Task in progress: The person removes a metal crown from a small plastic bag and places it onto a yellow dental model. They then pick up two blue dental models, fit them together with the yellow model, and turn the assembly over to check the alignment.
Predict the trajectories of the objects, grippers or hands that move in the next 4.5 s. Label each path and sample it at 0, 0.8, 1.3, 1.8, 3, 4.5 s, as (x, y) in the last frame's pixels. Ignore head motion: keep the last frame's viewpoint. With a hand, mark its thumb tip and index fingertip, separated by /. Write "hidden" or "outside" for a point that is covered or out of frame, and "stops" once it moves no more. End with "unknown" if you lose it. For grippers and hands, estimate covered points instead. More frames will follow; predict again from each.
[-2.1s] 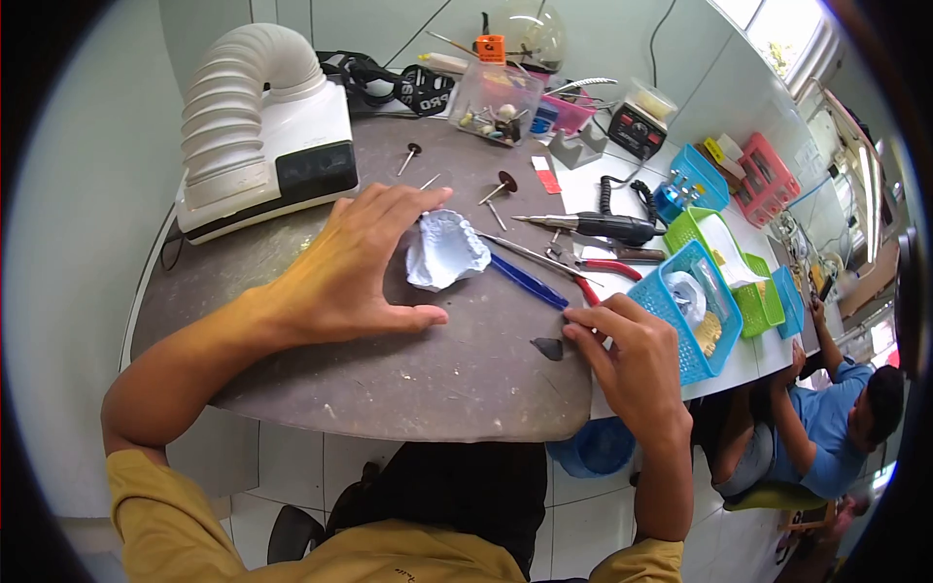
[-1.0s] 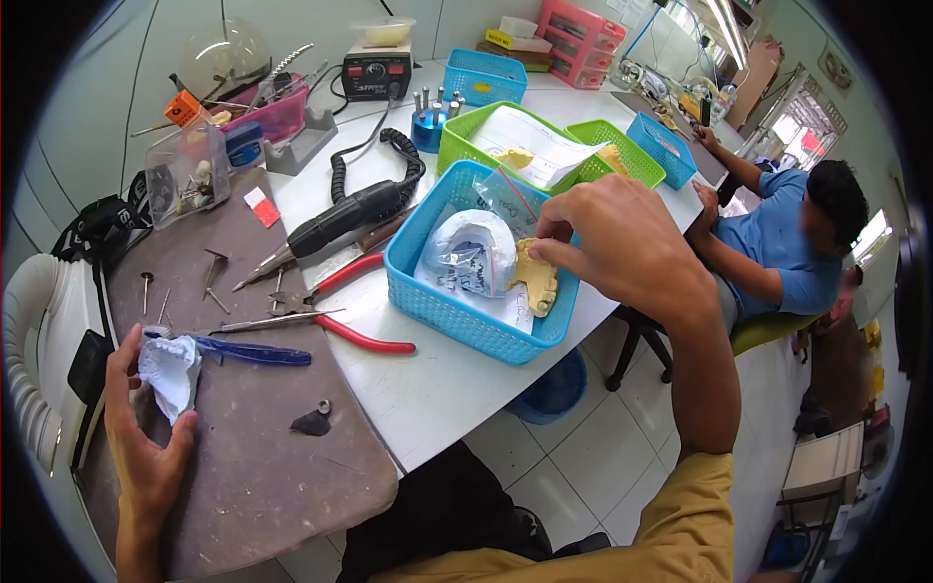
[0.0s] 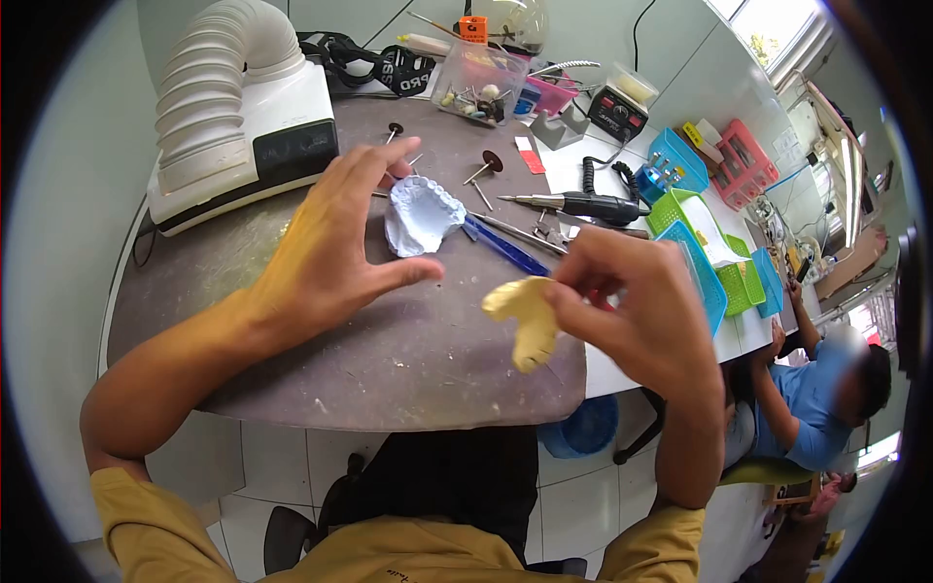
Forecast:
light blue upper dental model with palate: (423, 214) (423, 214) (423, 214) (423, 214) (423, 214) (452, 335)
yellow dental model: (526, 316) (448, 312) (452, 297) (452, 312) (467, 316) (552, 235)
small metal crown: (560, 320) (559, 321) (566, 285) hidden (517, 278) (514, 281)
left hand: (426, 254)/(419, 140) (454, 279)/(468, 287) (449, 277)/(468, 273) (445, 284)/(478, 279) (457, 320)/(475, 275) (440, 399)/(483, 275)
right hand: (561, 282)/(577, 277) (573, 325)/(566, 300) (571, 288)/(563, 267) (534, 292)/(527, 271) (515, 286)/(514, 254) (521, 287)/(530, 280)

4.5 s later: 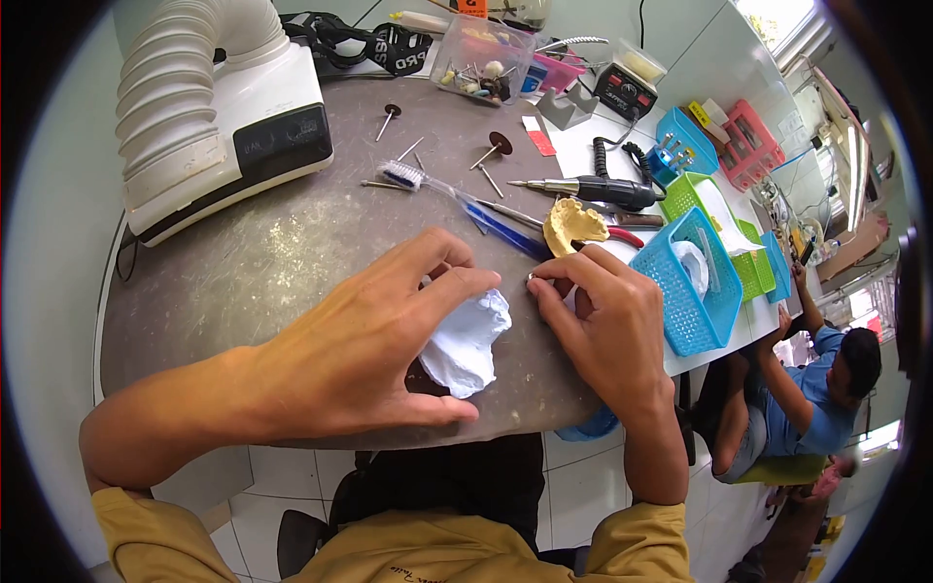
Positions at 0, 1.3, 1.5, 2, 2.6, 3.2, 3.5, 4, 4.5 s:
small metal crown: (531, 277) (500, 305) stops
left hand: (456, 411)/(500, 277) (455, 400)/(499, 263) (455, 400)/(500, 262) (454, 399)/(501, 257) (456, 398)/(507, 250) (455, 399)/(504, 254) (455, 400)/(503, 256) (456, 403)/(504, 256) (456, 399)/(517, 247)
right hand: (538, 284)/(548, 276) (516, 312)/(510, 291) (525, 308)/(508, 289) (524, 299)/(513, 286) (515, 304)/(513, 292) (510, 304)/(510, 297) (513, 306)/(509, 301) (509, 300)/(505, 292) (505, 298)/(502, 281)

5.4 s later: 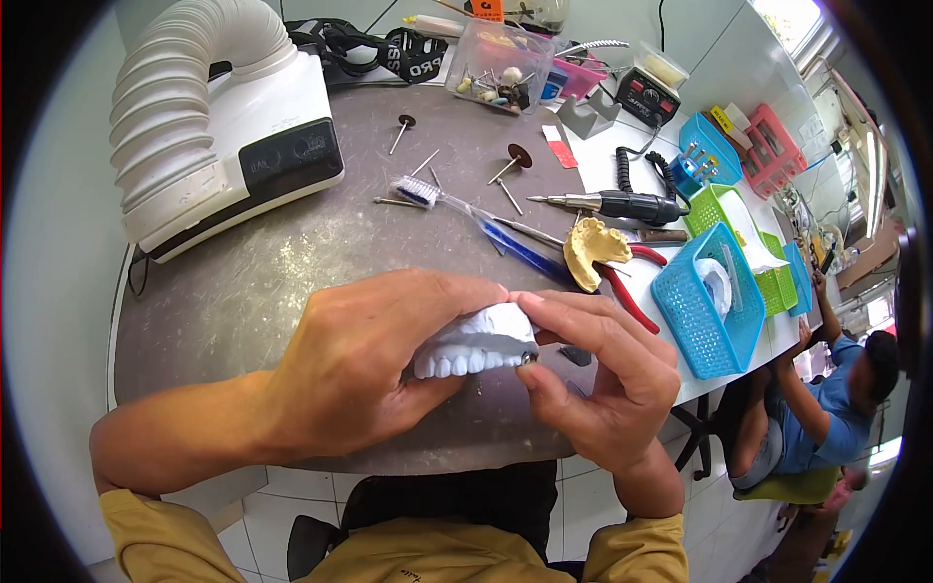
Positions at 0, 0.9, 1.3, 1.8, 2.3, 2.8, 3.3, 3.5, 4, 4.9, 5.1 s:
light blue upper dental model with palate: (475, 343) (490, 361) (481, 352) (464, 342) (432, 285) (430, 285) (428, 283) (414, 262) (401, 242) stops
yellow dental model: (592, 248) (592, 248) (592, 248) (592, 248) (592, 248) (592, 248) (589, 248) (586, 248) (524, 331) (519, 383) (524, 353)
small metal crown: (528, 357) (532, 382) (538, 362) (510, 323) (628, 247) (624, 244) (625, 244) (622, 244) (586, 311) (549, 343) (557, 311)
left hand: (460, 352)/(497, 293) (479, 361)/(516, 293) (462, 359)/(508, 287) (465, 345)/(482, 291) (427, 255)/(428, 231) (425, 254)/(429, 229) (421, 249)/(426, 225) (404, 230)/(404, 208) (466, 297)/(486, 220) (504, 337)/(527, 335) (510, 320)/(532, 313)
right hand: (515, 362)/(524, 291) (516, 380)/(531, 315) (521, 361)/(542, 315) (513, 334)/(526, 305) (640, 244)/(646, 241) (634, 240)/(636, 241) (625, 246)/(633, 223) (609, 257)/(623, 217) (568, 324)/(589, 280) (543, 373)/(557, 324) (679, 330)/(713, 269)

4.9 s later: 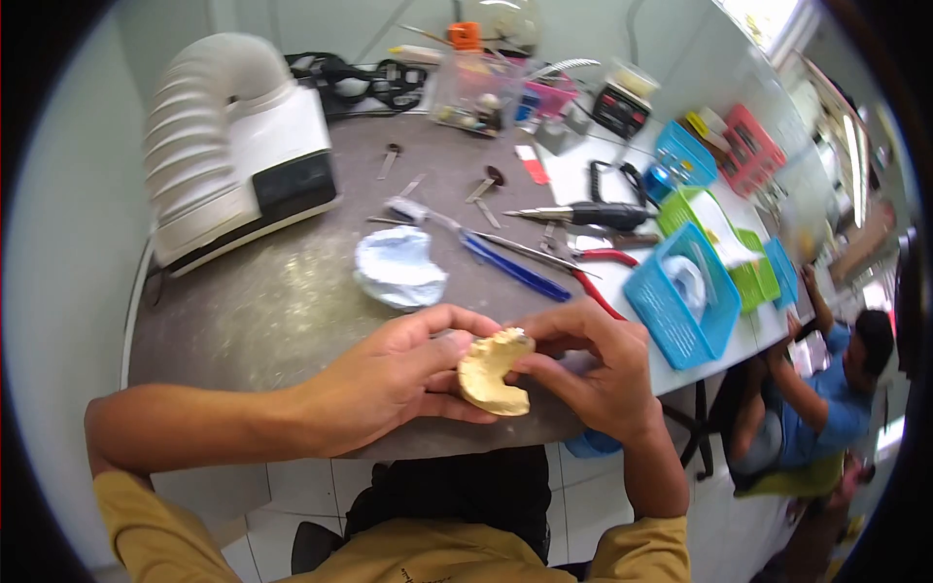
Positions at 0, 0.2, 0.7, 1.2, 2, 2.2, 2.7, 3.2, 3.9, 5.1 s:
yellow dental model: (493, 370) (498, 344) (489, 330) (480, 314) (477, 315) (476, 313) (472, 312) (476, 313) (476, 314) (477, 323)
light blue horseshoe-shaped lower dental model: (684, 283) (684, 283) (681, 280) (728, 258) (645, 264) (598, 272) (567, 297) (543, 310) (541, 311) (559, 321)
small metal crown: (518, 335) (522, 307) (503, 288) (492, 272) (503, 277) (500, 277) (503, 279) (504, 282) hidden (503, 280)
left hand: (475, 328)/(499, 330) (479, 313)/(504, 311) (465, 305)/(491, 290) (451, 286)/(481, 270) (456, 300)/(483, 270) (457, 299)/(486, 269) (464, 318)/(488, 270) (468, 318)/(489, 277) (475, 351)/(483, 270) (474, 382)/(478, 273)
right hand: (515, 363)/(525, 318) (635, 317)/(663, 260) (690, 285)/(709, 271) (721, 260)/(727, 237) (701, 261)/(612, 209) (667, 263)/(578, 216) (534, 364)/(565, 240) (523, 378)/(533, 260) (517, 354)/(530, 272) (520, 378)/(566, 294)

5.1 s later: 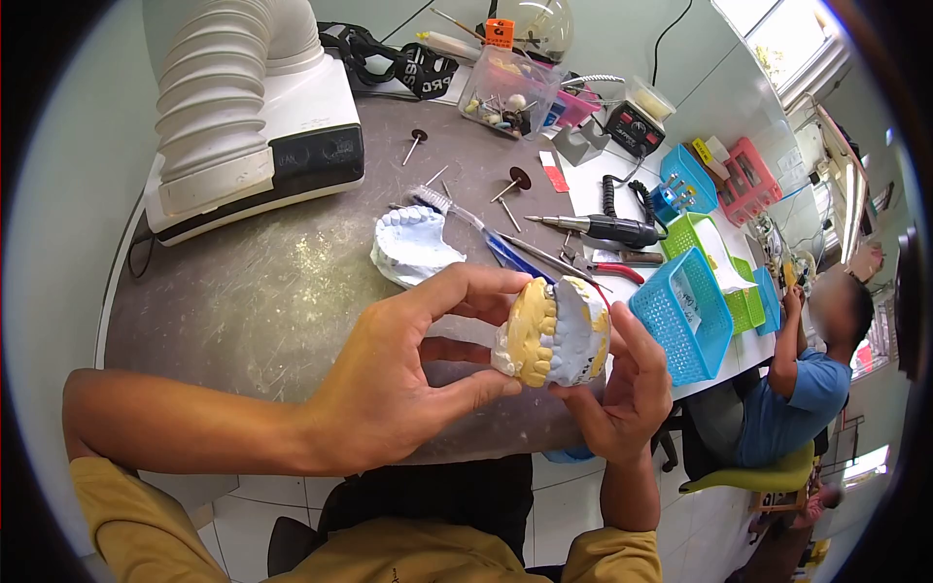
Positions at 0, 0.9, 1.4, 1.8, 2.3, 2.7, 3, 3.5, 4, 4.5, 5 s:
yellow dental model: (526, 332) (525, 337) (529, 337) (529, 334) (514, 327) (508, 323) (518, 317) (527, 321) (531, 333) (540, 346) (532, 334)
light blue horseshoe-shaped lower dental model: (579, 332) (576, 341) (578, 339) (579, 333) (560, 328) (555, 326) (563, 321) (566, 344) (572, 358) (576, 370) (561, 364)
small metal crown: (550, 290) (550, 301) (552, 299) hidden hidden hidden hidden hidden (568, 324) (577, 343) (549, 345)
left hand: (511, 390)/(524, 281) (511, 390)/(524, 282) (510, 397)/(530, 284) (519, 382)/(531, 286) (511, 333)/(512, 285) (506, 323)/(513, 283) (506, 356)/(513, 275) (506, 361)/(525, 279) (505, 383)/(532, 295) (505, 385)/(551, 302) (499, 400)/(542, 297)
right hand: (542, 386)/(602, 309) (545, 386)/(604, 318) (543, 386)/(602, 313) (536, 401)/(603, 302) (536, 381)/(590, 273) (552, 363)/(584, 269) (533, 377)/(598, 287) (521, 385)/(598, 309) (524, 388)/(599, 329) (526, 388)/(607, 351) (522, 385)/(566, 372)

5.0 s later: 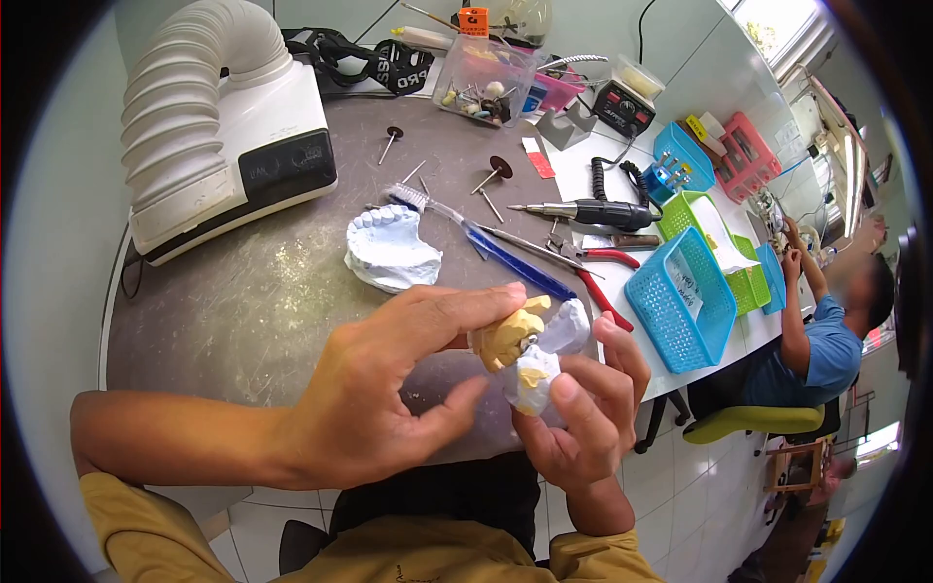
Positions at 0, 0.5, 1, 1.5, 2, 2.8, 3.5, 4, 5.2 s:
yellow dental model: (509, 332) (524, 326) (547, 313) (547, 312) (545, 323) (549, 326) (548, 332) (553, 326) (566, 308)
light blue horseshoe-shaped lower dental model: (544, 361) (534, 370) (537, 357) (512, 347) (511, 357) (513, 361) (508, 363) (496, 354) (480, 360)
small metal crown: (528, 343) (511, 343) (513, 319) (515, 308) (518, 298) (518, 301) (518, 303) (521, 290) (537, 271)
left hand: (479, 402)/(515, 292) (503, 432)/(532, 296) (510, 402)/(527, 277) (486, 335)/(495, 264) (489, 334)/(497, 276) (492, 345)/(499, 277) (489, 348)/(500, 277) (490, 330)/(502, 275) (399, 285)/(388, 174)
right hand: (508, 383)/(545, 372) (519, 399)/(622, 311) (529, 389)/(589, 289) (570, 357)/(580, 294) (560, 364)/(566, 312) (566, 358)/(564, 313) (563, 368)/(559, 326) (589, 327)/(566, 291) (602, 295)/(573, 274)

